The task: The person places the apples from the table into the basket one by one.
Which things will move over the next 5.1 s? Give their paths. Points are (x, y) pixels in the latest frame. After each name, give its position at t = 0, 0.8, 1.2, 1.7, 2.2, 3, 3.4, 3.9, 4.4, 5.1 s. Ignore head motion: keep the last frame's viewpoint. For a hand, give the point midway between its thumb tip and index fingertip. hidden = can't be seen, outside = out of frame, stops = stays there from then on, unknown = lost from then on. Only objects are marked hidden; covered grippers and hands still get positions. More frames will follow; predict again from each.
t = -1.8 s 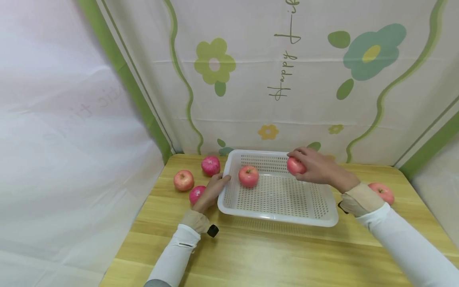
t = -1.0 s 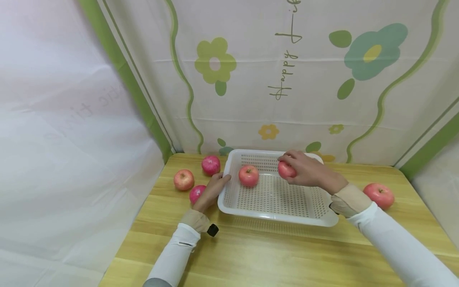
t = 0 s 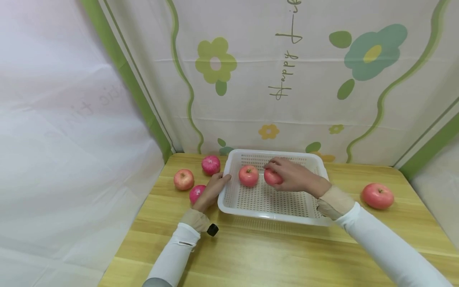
red apple: (274, 175) (264, 180) (259, 183) (255, 185) (251, 187) (247, 190) (246, 193) stops
right hand: (270, 178) (260, 184) (255, 187) (251, 189) (247, 191) (242, 195) (242, 197) (242, 198) stops

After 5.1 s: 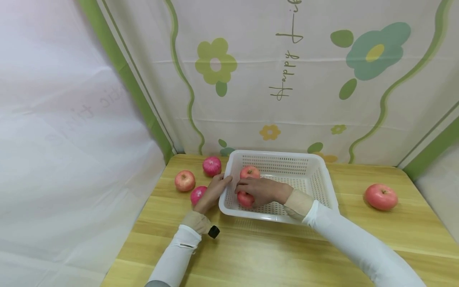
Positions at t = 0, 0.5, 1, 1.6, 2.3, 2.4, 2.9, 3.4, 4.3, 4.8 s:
right hand: (243, 202) (243, 201) (243, 200) (248, 199) (257, 195) (258, 194) (269, 192) (276, 187) (288, 181) (300, 175)

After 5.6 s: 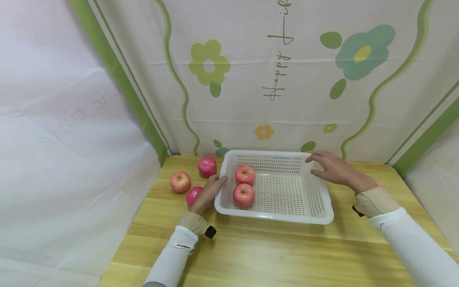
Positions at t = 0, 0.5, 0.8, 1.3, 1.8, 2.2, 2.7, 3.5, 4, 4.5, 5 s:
right hand: (310, 168) (318, 168) (322, 168) (333, 171) (343, 176) (349, 179) (358, 182) (365, 188) stops

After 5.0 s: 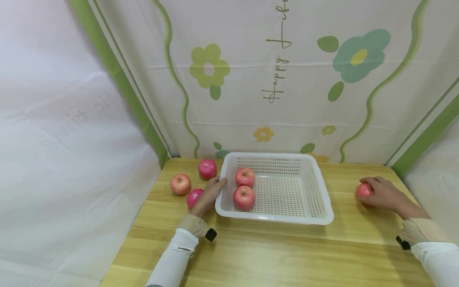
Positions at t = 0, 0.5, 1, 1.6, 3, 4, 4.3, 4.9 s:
red apple: (369, 193) (369, 192) (367, 190) (365, 186) (356, 176) (345, 171) (343, 171) (336, 169)
right hand: (365, 192) (364, 191) (364, 189) (363, 185) (352, 175) (341, 171) (339, 171) (333, 169)

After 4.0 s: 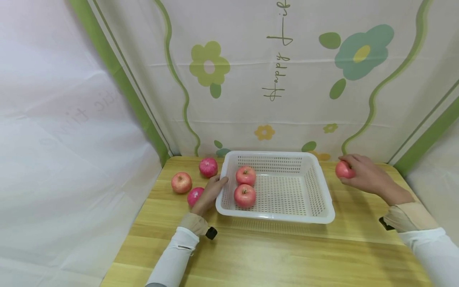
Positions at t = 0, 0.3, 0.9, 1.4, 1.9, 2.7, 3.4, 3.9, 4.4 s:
red apple: (346, 170) (344, 170) (338, 167) (333, 164) (329, 163) (319, 162) (309, 161) (303, 162) (297, 165)
right hand: (343, 170) (341, 170) (334, 167) (329, 165) (324, 163) (315, 162) (305, 162) (299, 164) (293, 167)

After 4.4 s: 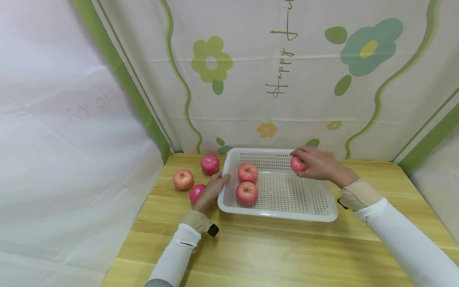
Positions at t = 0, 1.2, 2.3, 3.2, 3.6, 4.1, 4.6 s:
red apple: (301, 163) (285, 167) (276, 170) (271, 172) stops
right hand: (296, 165) (281, 169) (271, 173) (267, 174) stops

